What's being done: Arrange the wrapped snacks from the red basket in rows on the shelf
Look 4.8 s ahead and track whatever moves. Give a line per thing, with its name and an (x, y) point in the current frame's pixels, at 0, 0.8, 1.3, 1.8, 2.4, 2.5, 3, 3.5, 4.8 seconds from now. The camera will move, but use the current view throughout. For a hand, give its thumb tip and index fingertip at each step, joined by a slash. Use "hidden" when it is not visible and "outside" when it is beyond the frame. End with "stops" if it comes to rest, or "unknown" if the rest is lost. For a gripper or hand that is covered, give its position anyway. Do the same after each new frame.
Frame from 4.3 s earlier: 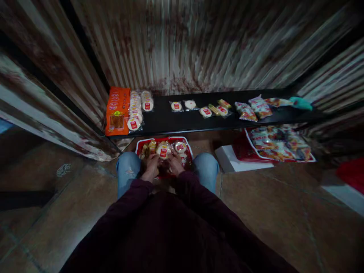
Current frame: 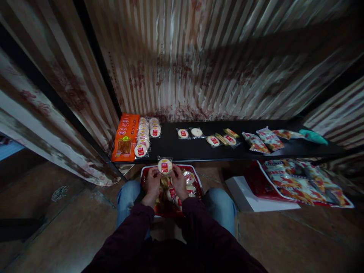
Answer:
round white rice cracker pack with red label: (165, 166) (162, 151) (161, 146) (159, 140) (159, 135) (158, 135) stops
left hand: (161, 173)/(158, 170) (155, 159)/(157, 154) (155, 156)/(157, 149) (157, 151)/(156, 143) (160, 145)/(156, 138) (160, 146)/(156, 138) (160, 147)/(159, 137) (161, 145)/(161, 137) (163, 154)/(164, 148)
right hand: (171, 170)/(170, 165) (167, 154)/(167, 150) (166, 150)/(166, 146) (165, 144)/(164, 141) (164, 139)/(163, 135) (163, 139)/(163, 135) (163, 139)/(162, 135) (161, 138)/(162, 133) (165, 150)/(162, 145)

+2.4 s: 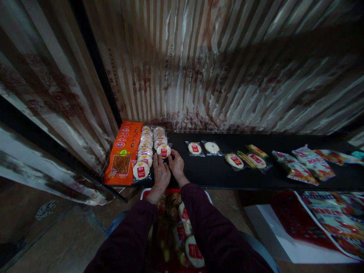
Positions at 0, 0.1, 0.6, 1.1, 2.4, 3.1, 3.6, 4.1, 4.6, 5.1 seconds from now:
left hand: (165, 164)/(161, 153) (165, 165)/(161, 153) (165, 166)/(164, 153) (166, 164)/(167, 153) (168, 176)/(170, 168) (162, 211)/(168, 201) (167, 234)/(173, 225) (168, 216)/(173, 216) (172, 213)/(173, 207) (172, 232)/(174, 222)
right hand: (170, 156)/(169, 150) (170, 155)/(168, 150) (169, 155)/(167, 150) (167, 153)/(168, 147) (172, 171)/(168, 163) (170, 210)/(163, 200) (178, 230)/(175, 216) (175, 232)/(174, 212) (175, 218)/(173, 208) (177, 221)/(173, 216)

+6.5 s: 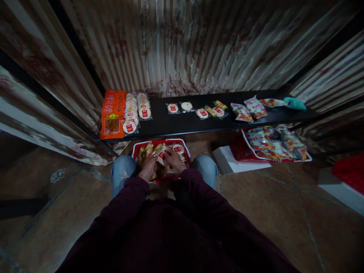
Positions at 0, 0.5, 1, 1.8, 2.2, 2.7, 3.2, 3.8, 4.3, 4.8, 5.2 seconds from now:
round white rice cracker pack with red label: (162, 156) (159, 153) (159, 149) (160, 154) (159, 152) (161, 150) (160, 146) (155, 148) (153, 147) (156, 150) (159, 149)
left hand: (159, 156)/(157, 156) (155, 149)/(153, 149) (156, 151)/(153, 149) (157, 155)/(154, 153) (154, 154)/(151, 151) (156, 155)/(155, 151) (162, 150)/(161, 148) (155, 149)/(156, 149) (147, 146)/(150, 145) unknown
right hand: (165, 153)/(164, 151) (162, 152)/(163, 150) (166, 145)/(168, 145) (161, 152)/(161, 150) (163, 150)/(164, 150) (164, 149)/(165, 147) (164, 148)/(162, 144) (162, 150)/(161, 147) unknown

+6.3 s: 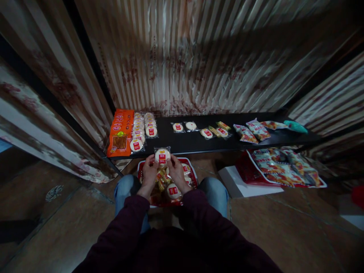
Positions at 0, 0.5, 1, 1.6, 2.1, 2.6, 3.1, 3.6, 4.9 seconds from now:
round white rice cracker pack with red label: (163, 157) (157, 146) (157, 140) (155, 134) (155, 133) (154, 133) (153, 132) (152, 132) (152, 135)
left hand: (158, 161)/(155, 155) (152, 152)/(152, 147) (152, 147)/(152, 141) (153, 144)/(153, 137) (155, 146)/(153, 137) (155, 148)/(155, 137) (155, 148)/(156, 137) (156, 148)/(156, 138) (158, 159)/(160, 151)
right hand: (168, 158)/(167, 155) (163, 148)/(162, 145) (163, 142)/(162, 139) (161, 138)/(161, 135) (160, 137)/(160, 135) (160, 137)/(159, 135) (159, 137)/(158, 134) (158, 136)/(158, 132) (161, 154)/(155, 149)

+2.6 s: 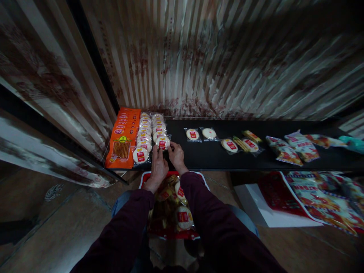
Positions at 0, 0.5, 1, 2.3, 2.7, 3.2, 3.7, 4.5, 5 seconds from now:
left hand: (163, 161)/(163, 147) (163, 162)/(165, 147) (164, 160)/(165, 148) (166, 175)/(168, 165) (165, 198)/(164, 187) (168, 205)/(169, 190) (177, 203)/(179, 188) (174, 203)/(177, 188) (179, 206)/(182, 191)
right hand: (170, 147)/(169, 143) (168, 146)/(167, 142) (167, 145)/(167, 140) (169, 171)/(163, 164) (173, 198)/(169, 189) (182, 197)/(180, 186) (184, 199)/(182, 189) (187, 196)/(185, 185) (190, 193)/(187, 182)

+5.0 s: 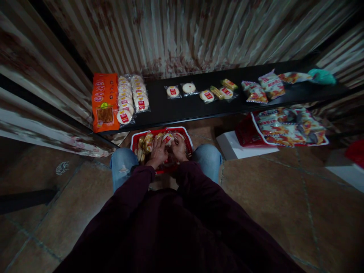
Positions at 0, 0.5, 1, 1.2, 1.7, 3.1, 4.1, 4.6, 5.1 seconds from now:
round white rice cracker pack with red label: (167, 140) (169, 140) (170, 138) (171, 136) (165, 135) (157, 134) (159, 137) (151, 127) (147, 118)
left hand: (165, 152)/(168, 141) (167, 151)/(169, 140) (166, 146)/(170, 138) (166, 146)/(169, 138) (161, 144)/(163, 138) (154, 136)/(159, 135) (159, 144)/(156, 140) (148, 134)/(146, 130) (141, 125)/(141, 120)

